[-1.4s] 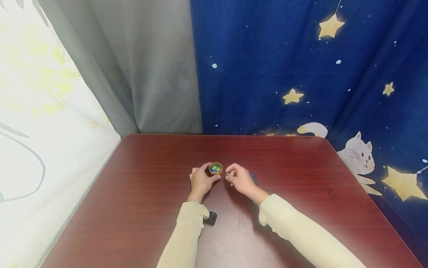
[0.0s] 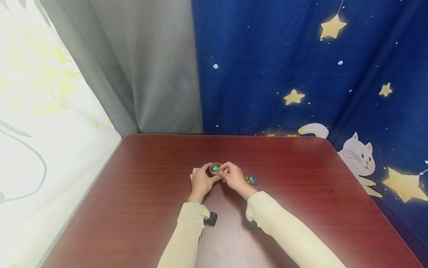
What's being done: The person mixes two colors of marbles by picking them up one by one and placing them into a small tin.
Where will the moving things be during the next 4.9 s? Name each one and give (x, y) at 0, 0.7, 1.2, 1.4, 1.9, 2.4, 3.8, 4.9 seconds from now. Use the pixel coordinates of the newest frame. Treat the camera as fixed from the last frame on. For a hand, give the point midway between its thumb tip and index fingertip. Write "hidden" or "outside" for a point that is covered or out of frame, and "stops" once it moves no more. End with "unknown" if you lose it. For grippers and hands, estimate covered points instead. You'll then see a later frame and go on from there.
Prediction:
right hand: (216, 172) (216, 175) (218, 177) (220, 177) (223, 177) (230, 179) (254, 183) (254, 184)

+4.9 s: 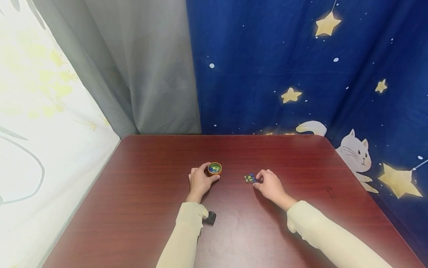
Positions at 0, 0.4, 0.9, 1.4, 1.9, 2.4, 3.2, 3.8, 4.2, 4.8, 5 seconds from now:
blue marble: (257, 180) (257, 180) (258, 180) (258, 180) (252, 178) (240, 176) (222, 171) (220, 170) (219, 170) hidden hidden
right hand: (252, 183) (252, 183) (252, 183) (254, 182) (249, 180) (237, 177) (218, 173) (216, 171) (216, 172) (225, 174) (227, 176)

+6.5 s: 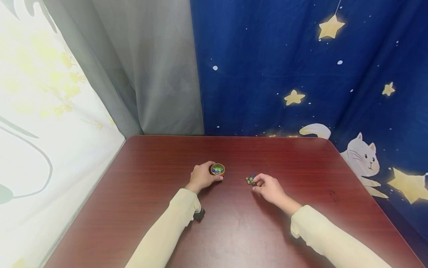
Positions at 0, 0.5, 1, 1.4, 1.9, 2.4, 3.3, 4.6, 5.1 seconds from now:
yellow-green marble: hidden hidden (254, 183) (254, 183) (254, 184) (252, 182) (232, 177) (223, 172) (221, 170)
right hand: (250, 186) (250, 185) (250, 184) (250, 185) (250, 186) (248, 184) (228, 179) (218, 173) (217, 172)

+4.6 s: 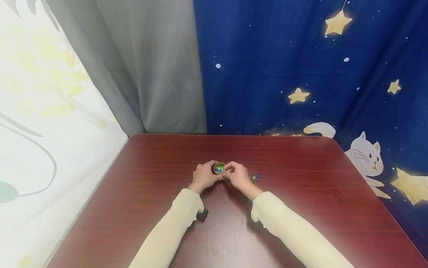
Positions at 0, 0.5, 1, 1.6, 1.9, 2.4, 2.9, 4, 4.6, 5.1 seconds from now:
right hand: (220, 172) (220, 171) (220, 172) (224, 173) (227, 174) (233, 175) (242, 178) (254, 184) stops

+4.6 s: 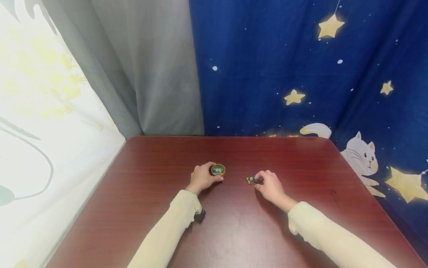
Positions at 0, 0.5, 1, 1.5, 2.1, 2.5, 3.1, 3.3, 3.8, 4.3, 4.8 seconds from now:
blue marble: (256, 181) (256, 181) (257, 181) (257, 181) (256, 179) (253, 178) (247, 177) (244, 177) (236, 176) (232, 177) (228, 174)
right hand: (251, 184) (252, 183) (252, 184) (253, 184) (251, 181) (249, 181) (242, 179) (239, 179) (232, 178) (227, 178) (223, 176)

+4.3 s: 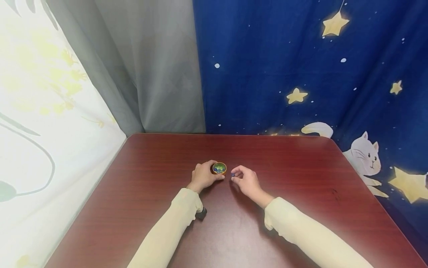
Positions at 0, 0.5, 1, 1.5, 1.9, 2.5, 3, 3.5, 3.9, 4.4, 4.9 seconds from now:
blue marble: (233, 175) (229, 172) (226, 170) (225, 169) (222, 170) hidden hidden hidden hidden hidden hidden
right hand: (228, 176) (224, 174) (221, 171) (220, 170) (221, 170) (226, 172) (231, 170) (235, 170) (240, 174) (247, 176) (250, 176)

